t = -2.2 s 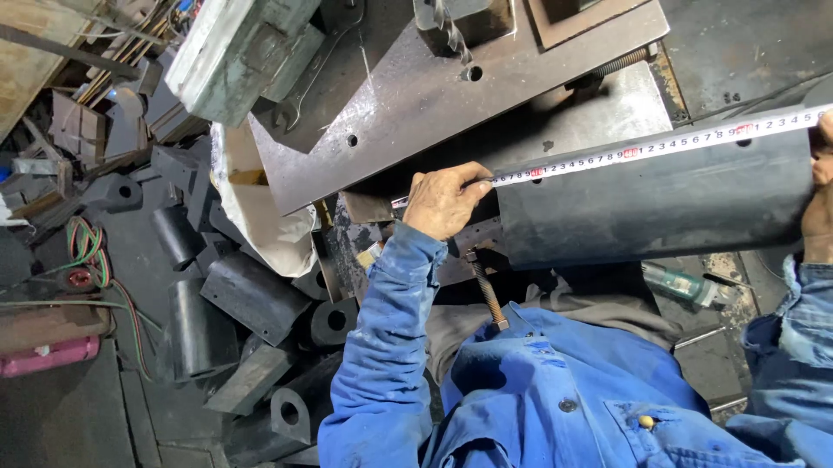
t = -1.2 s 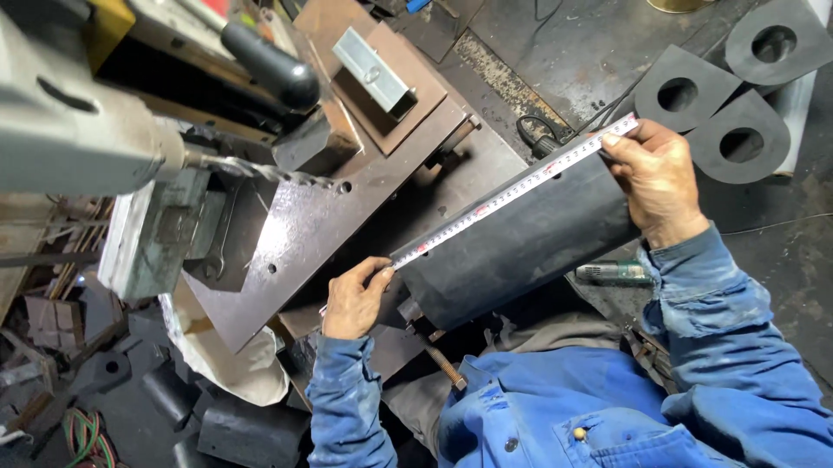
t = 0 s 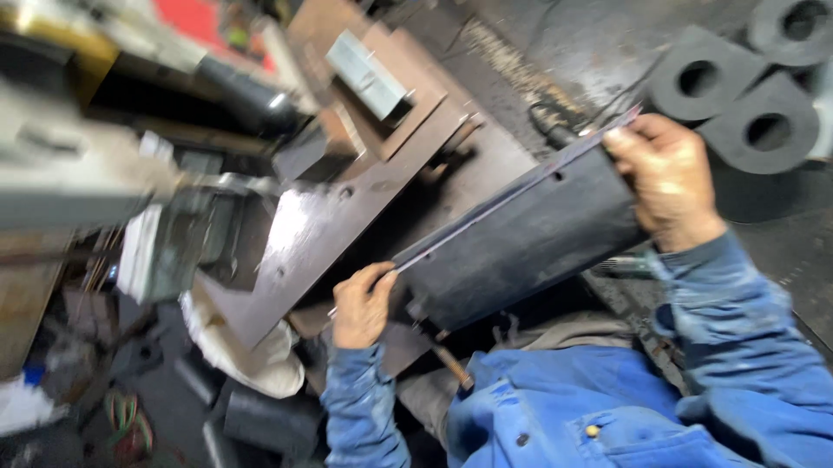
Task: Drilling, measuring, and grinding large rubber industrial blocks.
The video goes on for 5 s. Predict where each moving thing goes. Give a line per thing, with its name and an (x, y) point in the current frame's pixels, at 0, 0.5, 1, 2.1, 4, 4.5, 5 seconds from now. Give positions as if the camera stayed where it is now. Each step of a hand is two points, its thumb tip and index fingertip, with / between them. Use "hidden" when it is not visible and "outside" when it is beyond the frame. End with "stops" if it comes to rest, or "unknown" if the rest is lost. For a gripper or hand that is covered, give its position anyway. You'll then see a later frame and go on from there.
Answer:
white measuring tape strip: (495, 205) (372, 387) (374, 343) hidden (318, 401) (329, 394) (292, 428)
large black rubber block with drilled holes: (521, 244) (596, 287) stops
left hand: (393, 274)/(392, 266) (432, 461)/(436, 453) (407, 399)/(411, 397) unknown

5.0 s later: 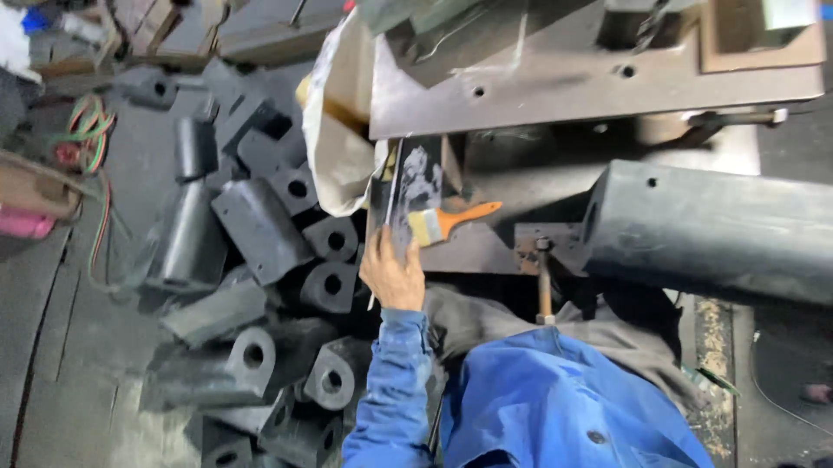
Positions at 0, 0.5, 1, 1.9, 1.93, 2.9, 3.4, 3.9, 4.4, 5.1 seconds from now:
teal Makita die grinder: hidden (828, 161) (832, 89) (788, 112) (786, 112) (779, 103) (771, 104) stops
left hand: (413, 238)/(382, 224) outside outside outside outside/(832, 29) outside/(814, 42) outside/(800, 36) outside/(809, 43) outside/(808, 47) outside/(811, 49)
right hand: outside/(810, 418) (692, 254)/(674, 233) (757, 158)/(721, 129) (635, 201)/(642, 164) stops

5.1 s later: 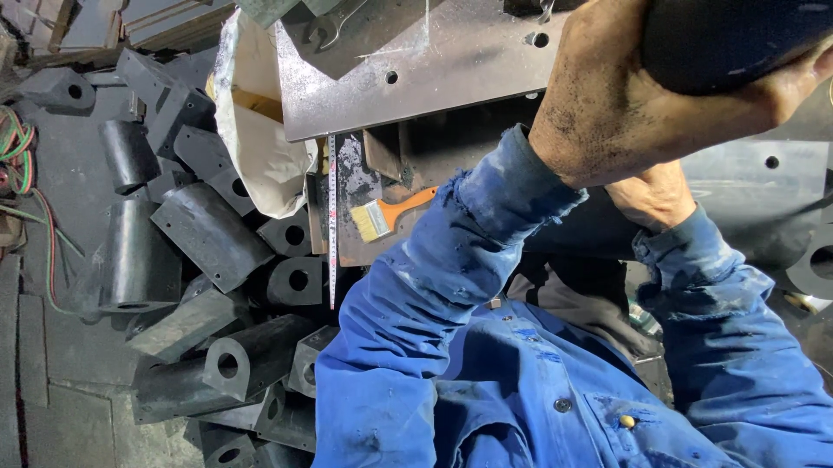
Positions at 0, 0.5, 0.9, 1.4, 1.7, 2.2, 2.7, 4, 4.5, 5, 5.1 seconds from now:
teal Makita die grinder: (729, 55) (731, 50) outside outside outside outside outside outside outside outside outside
left hand: (811, 79)/(772, 14) (823, 73)/(777, 18) outside outside outside outside outside outside outside outside outside
right hand: (587, 162)/(594, 121) (590, 160)/(591, 125) (689, 151)/(743, 87) (752, 170)/(822, 120) (735, 170)/(790, 121) (740, 176)/(786, 130) (742, 181)/(790, 137) (742, 170)/(772, 136) (738, 170)/(775, 131) outside outside

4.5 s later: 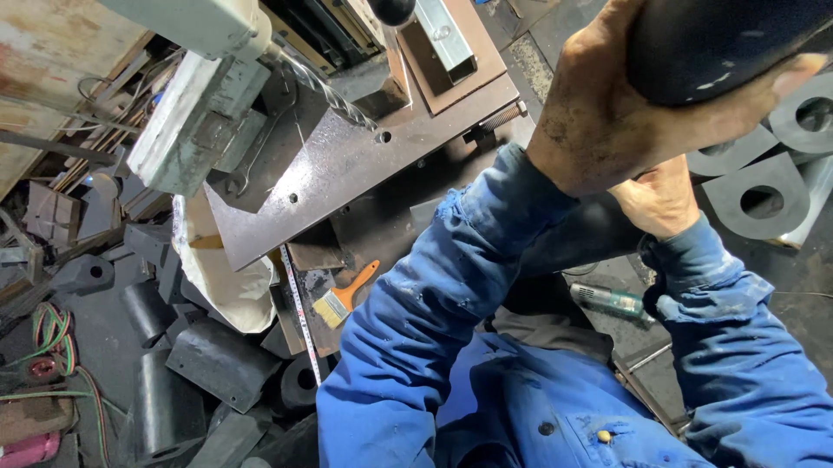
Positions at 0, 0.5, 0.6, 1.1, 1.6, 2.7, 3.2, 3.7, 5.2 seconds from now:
large black rubber block with drilled holes: (579, 234) (579, 234) (579, 234) (543, 219) (539, 205) (567, 233) (537, 257) (571, 246) (588, 181)
teal Makita die grinder: (709, 62) (808, 135) (819, 157) (778, 153) (761, 128) (754, 176) stops
metal bar jig with two pins: (651, 387) (651, 387) (651, 387) (651, 387) (651, 387) (651, 387) hidden hidden (678, 402)
left hand: (772, 89)/(793, 60) outside outside (619, 209)/(601, 144) (623, 206)/(597, 141) (494, 235)/(473, 225) (437, 295)/(420, 281) (342, 324)/(341, 316) (659, 209)/(620, 132)
right hand: (592, 168)/(604, 130) (816, 249)/(776, 169) (814, 273)/(776, 191) (760, 187)/(782, 189) (748, 178)/(803, 155) (741, 227)/(724, 211) (601, 248)/(593, 237) (653, 212)/(657, 204) (606, 372)/(629, 378)

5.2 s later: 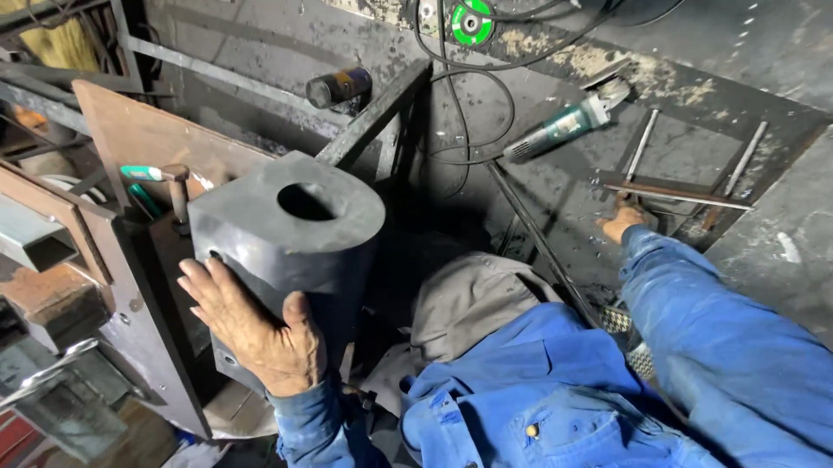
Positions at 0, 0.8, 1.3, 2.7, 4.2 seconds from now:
large black rubber block with drilled holes: (286, 260) (276, 266) (229, 364) outside outside
metal bar jig with two pins: (679, 186) (698, 178) (666, 209) outside outside
left hand: (307, 289)/(211, 260) (314, 294)/(201, 282) (301, 321)/(175, 327) outside outside
right hand: (595, 220)/(623, 201) (649, 151)/(674, 155) (685, 179)/(716, 169) outside outside

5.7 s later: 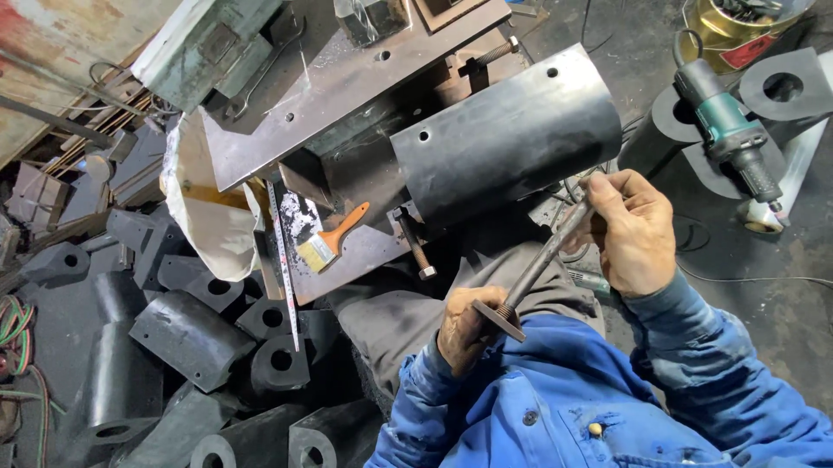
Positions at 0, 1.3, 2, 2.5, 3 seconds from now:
left hand: (476, 304)/(512, 328) (471, 299)/(501, 308) (481, 308)/(503, 314) (475, 304)/(510, 316) (457, 301)/(511, 313)
right hand: (599, 182)/(585, 189) (553, 179)/(544, 172) (545, 212)/(532, 216) (570, 184)/(558, 185) (557, 204)/(561, 179)

